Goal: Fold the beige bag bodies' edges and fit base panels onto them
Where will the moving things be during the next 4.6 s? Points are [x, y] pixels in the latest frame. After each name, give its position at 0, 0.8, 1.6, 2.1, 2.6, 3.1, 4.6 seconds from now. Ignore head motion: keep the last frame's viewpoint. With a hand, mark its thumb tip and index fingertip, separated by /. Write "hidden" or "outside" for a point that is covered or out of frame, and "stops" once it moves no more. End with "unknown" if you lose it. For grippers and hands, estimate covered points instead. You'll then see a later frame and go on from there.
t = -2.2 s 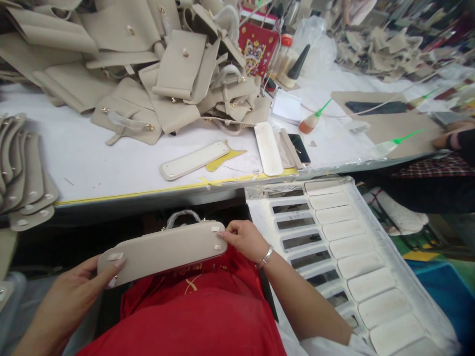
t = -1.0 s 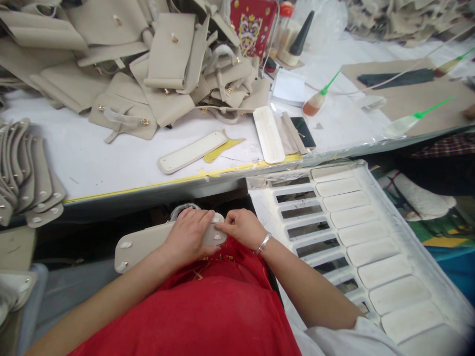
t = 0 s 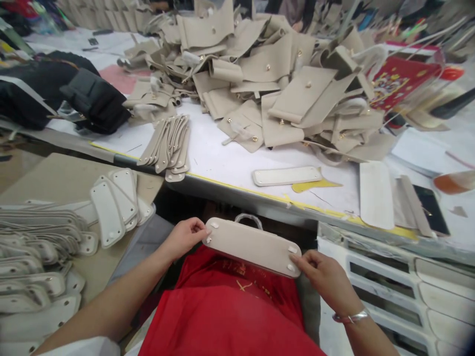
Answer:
beige studded base panel: [252, 246] [248, 244] [233, 238] [243, 244] stops
beige bag body with handle: [249, 223] [243, 220] [231, 219] [234, 219] [242, 219] [240, 218] [236, 216]
right hand: [292, 254]/[303, 271] [288, 252]/[300, 269] [235, 246]/[243, 222] [205, 244]/[214, 221] [215, 256]/[224, 218] [214, 249]/[221, 223] [206, 248]/[215, 218]

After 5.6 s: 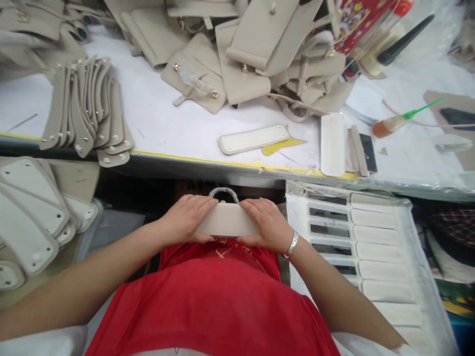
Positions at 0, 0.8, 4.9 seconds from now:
left hand: [212, 239]/[219, 204] [200, 217]/[203, 205] unknown
right hand: [239, 240]/[238, 205] [259, 222]/[257, 209] [325, 237]/[305, 235]

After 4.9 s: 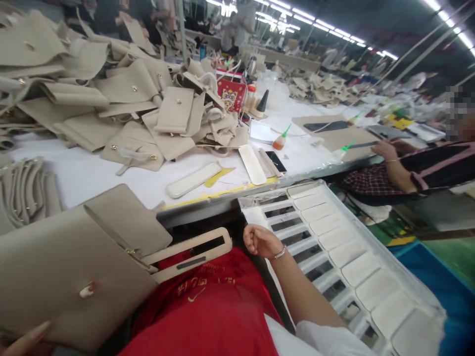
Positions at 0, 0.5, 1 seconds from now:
right hand: [252, 230]/[244, 235] outside/[19, 340] outside/[67, 334]

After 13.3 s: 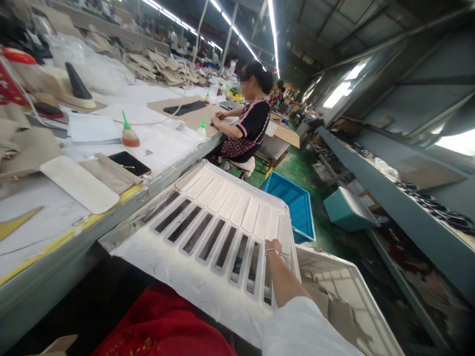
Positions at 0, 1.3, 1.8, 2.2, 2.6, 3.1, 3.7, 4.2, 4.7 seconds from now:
beige bag body with handle: [52, 348] [52, 348] [52, 348] [52, 348] [52, 348] [52, 348] [52, 348] [65, 353] [69, 350]
fabric bag lining with white base: [273, 227] [292, 227] [307, 229] [238, 229] [140, 310] hidden hidden hidden hidden
right hand: [267, 236]/[270, 236] [293, 234]/[293, 235] [310, 234]/[309, 238] [279, 235]/[268, 223] [194, 267]/[178, 267] unknown

